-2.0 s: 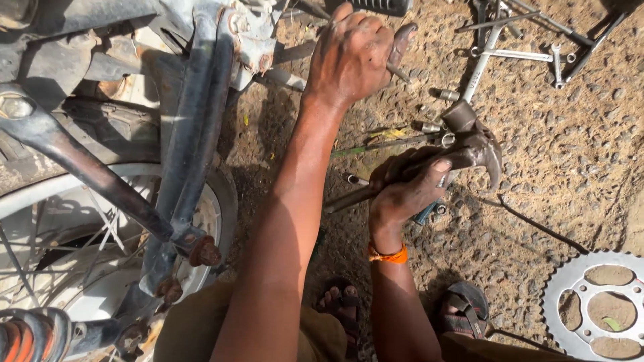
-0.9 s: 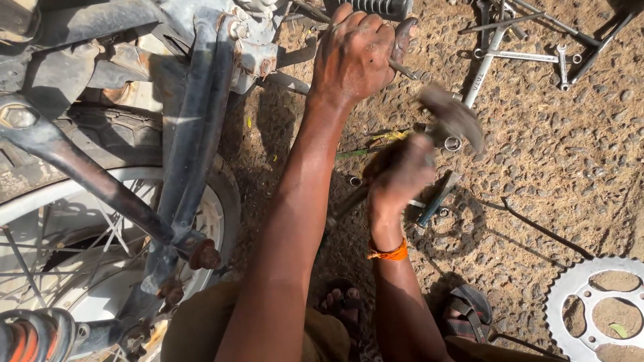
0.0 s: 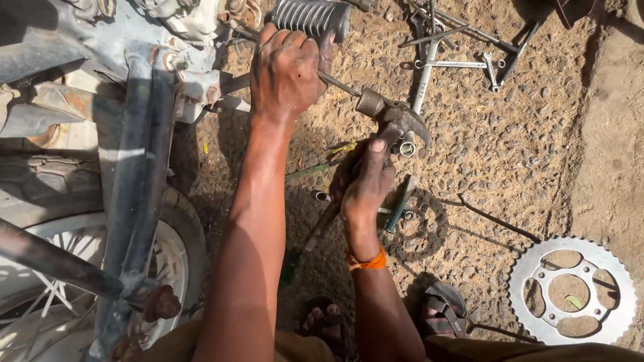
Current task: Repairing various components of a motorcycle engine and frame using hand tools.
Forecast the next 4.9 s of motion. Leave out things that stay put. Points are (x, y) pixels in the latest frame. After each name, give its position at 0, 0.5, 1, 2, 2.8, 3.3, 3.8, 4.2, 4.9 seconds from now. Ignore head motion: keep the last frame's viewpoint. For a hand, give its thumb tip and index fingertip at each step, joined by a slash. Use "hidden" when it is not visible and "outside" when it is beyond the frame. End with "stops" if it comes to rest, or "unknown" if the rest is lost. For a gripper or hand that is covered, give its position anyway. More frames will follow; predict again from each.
claw hammer: (378, 149) (384, 154) (423, 176) hidden (357, 218) stops
thin steel screwdriver shaft: (297, 62) (288, 55) (290, 57) (277, 57) (294, 77) (265, 40) (298, 86) (312, 69) (342, 99)
left hand: (324, 41)/(307, 54) (322, 40)/(302, 47) (324, 44)/(307, 49) (276, 45)/(279, 28) (334, 52)/(308, 56) (267, 43)/(268, 47) (290, 8)/(303, 58) (302, 13)/(310, 36) (339, 43)/(358, 77)
right hand: (403, 156)/(372, 158) (408, 169)/(375, 173) (401, 173)/(375, 173) (337, 170)/(349, 166) (361, 128)/(351, 131) (311, 111)/(303, 114) (380, 127)/(373, 126) (373, 133)/(366, 134) (387, 107)/(382, 107)

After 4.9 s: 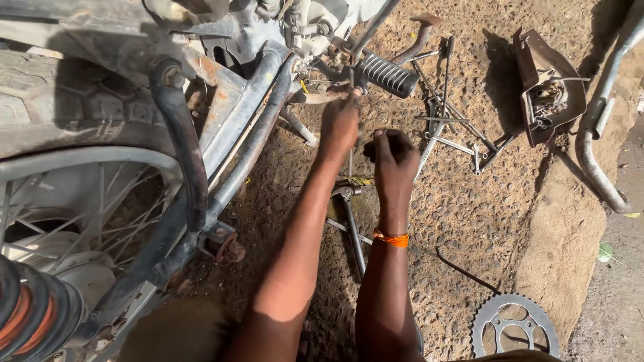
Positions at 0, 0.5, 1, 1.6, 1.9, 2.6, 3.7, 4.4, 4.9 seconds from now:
thin steel screwdriver shaft: (351, 121) (323, 174) (317, 169) stops
kick-start lever with black rubber grip: (376, 24) outside (415, 8) (410, 4) (408, 17) (405, 41) (256, 123) stops
left hand: (348, 90)/(358, 115) (350, 172)/(335, 178) (339, 68)/(351, 58) (351, 66)/(353, 58) (348, 66)/(356, 59) (341, 66)/(348, 56) (335, 70)/(333, 70) (257, 125)/(258, 118) (250, 135)/(247, 136)
right hand: (379, 135)/(374, 137) outside (384, 20)/(388, 10) outside/(407, 5) unknown

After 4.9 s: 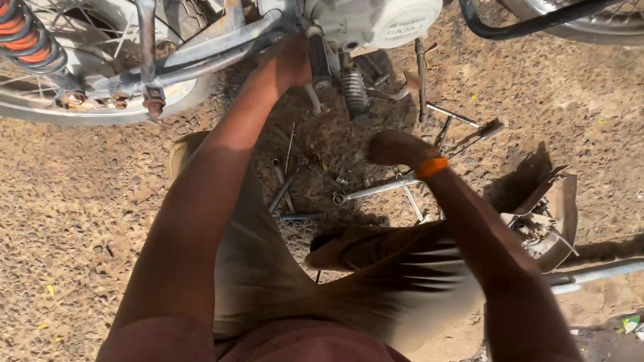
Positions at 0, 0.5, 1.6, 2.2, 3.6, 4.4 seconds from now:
claw hammer: (286, 187) (287, 165) (330, 88) (324, 48) (358, 42) outside
kick-start lever with black rubber grip: (316, 40) (316, 40) (292, 46) (299, 33) (300, 40) (305, 33)
left hand: (321, 57)/(320, 57) (284, 46)/(311, 19) (298, 53)/(292, 39) (313, 50)/(290, 27) (318, 64)/(292, 32) (324, 65)/(298, 33)
right hand: (365, 157)/(374, 155) (276, 178)/(285, 189) (343, 119)/(346, 118) (338, 76)/(344, 89) (361, 83)/(368, 91) (369, 61)/(356, 78)

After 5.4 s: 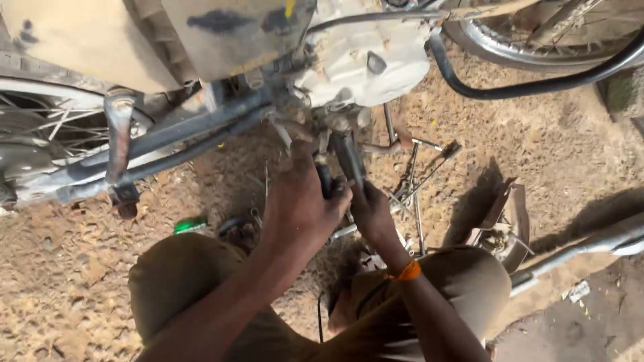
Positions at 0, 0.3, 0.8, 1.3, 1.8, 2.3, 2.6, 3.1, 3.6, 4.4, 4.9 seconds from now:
claw hammer: (348, 159) (392, 176) (343, 232) (305, 221) (292, 192) (266, 164) (306, 160) (285, 197) (268, 226) stops
thin steel screwdriver shaft: (267, 181) (267, 181) (267, 181) (267, 181) (267, 181) (267, 181) (267, 181) (267, 181) (267, 181) (276, 179) (283, 178)
kick-start lever with black rubber grip: (321, 156) (335, 135) (383, 62) (367, 82) stops
left hand: (342, 185)/(308, 147) (360, 185)/(332, 140) (431, 61)/(421, 29) (282, 124)/(280, 121) (311, 122)/(320, 119) (327, 126)/(335, 115) (310, 115)/(325, 114) (312, 108)/(322, 108) (315, 95)/(331, 95) (279, 125)/(285, 130) (206, 211)/(199, 216)
right hand: (352, 182)/(345, 187) (387, 201)/(371, 217) (340, 229)/(339, 239) (302, 233)/(310, 219) (313, 212)/(323, 207) (296, 188)/(310, 185) (333, 188)/(342, 185) (338, 222)/(339, 225) (325, 179)/(328, 181) (294, 181)/(296, 183) (278, 180)/(276, 183)

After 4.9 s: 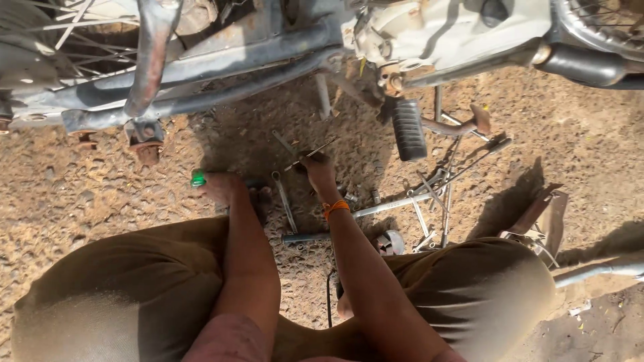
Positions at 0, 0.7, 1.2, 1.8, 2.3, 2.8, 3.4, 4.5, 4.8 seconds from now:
thin steel screwdriver shaft: (308, 155) (343, 128) (337, 130) (334, 131) (348, 121) (342, 111) (349, 115) (352, 79) (359, 76)
green screwdriver handle: (204, 179) (288, 120) (284, 112) (288, 105) (273, 94) (272, 103) (272, 97) (291, 86) (288, 96)
left hand: (221, 175)/(213, 178) (297, 113)/(298, 104) (311, 109)/(305, 105) (320, 106)/(315, 99) (314, 100)/(308, 93) (304, 104)/(303, 101) (307, 100)/(309, 98) (318, 78)/(311, 83) (346, 82)/(344, 76)
right hand: (304, 157)/(301, 159) (333, 127)/(333, 123) (326, 127)/(327, 122) (322, 123)/(325, 117) (327, 108)/(328, 108) (320, 102)/(318, 108) (317, 109)/(321, 105) (331, 82)/(329, 98) (350, 96)/(340, 92)

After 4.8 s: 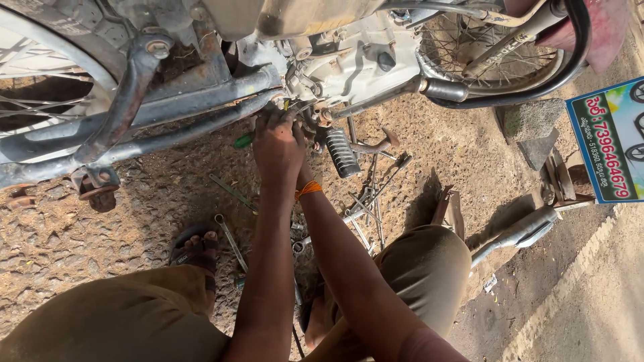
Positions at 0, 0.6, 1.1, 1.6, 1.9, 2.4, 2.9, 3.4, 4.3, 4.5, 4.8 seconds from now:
thin steel screwdriver shaft: (299, 111) (298, 111) (298, 109) (304, 113) (302, 107) (283, 201) hidden hidden hidden hidden hidden
green screwdriver handle: (248, 140) (253, 137) (249, 152) (265, 159) (282, 191) (302, 229) stops
kick-start lever with black rubber grip: (406, 87) (406, 87) (406, 87) (406, 87) (406, 87) (406, 87) (406, 87) (373, 93) (356, 135) (341, 108) (345, 129)
left hand: (291, 118)/(287, 113) (297, 114)/(289, 110) (300, 106)/(298, 107) (306, 112)/(304, 112) (309, 120)/(303, 117) (291, 112)/(291, 100) (290, 114)/(291, 99) (290, 118)/(292, 96) (282, 123)/(292, 111) (277, 129)/(287, 118) (278, 134)/(293, 125)
right hand: (289, 129)/(277, 126) (262, 145)/(256, 140) (273, 147)/(269, 144) (287, 153)/(284, 153) (285, 159)/(282, 159) (286, 214)/(289, 222) (393, 111)/(382, 103) (352, 75)/(348, 98) (325, 118)/(329, 127) (321, 95)/(332, 100) (335, 105)/(326, 125)

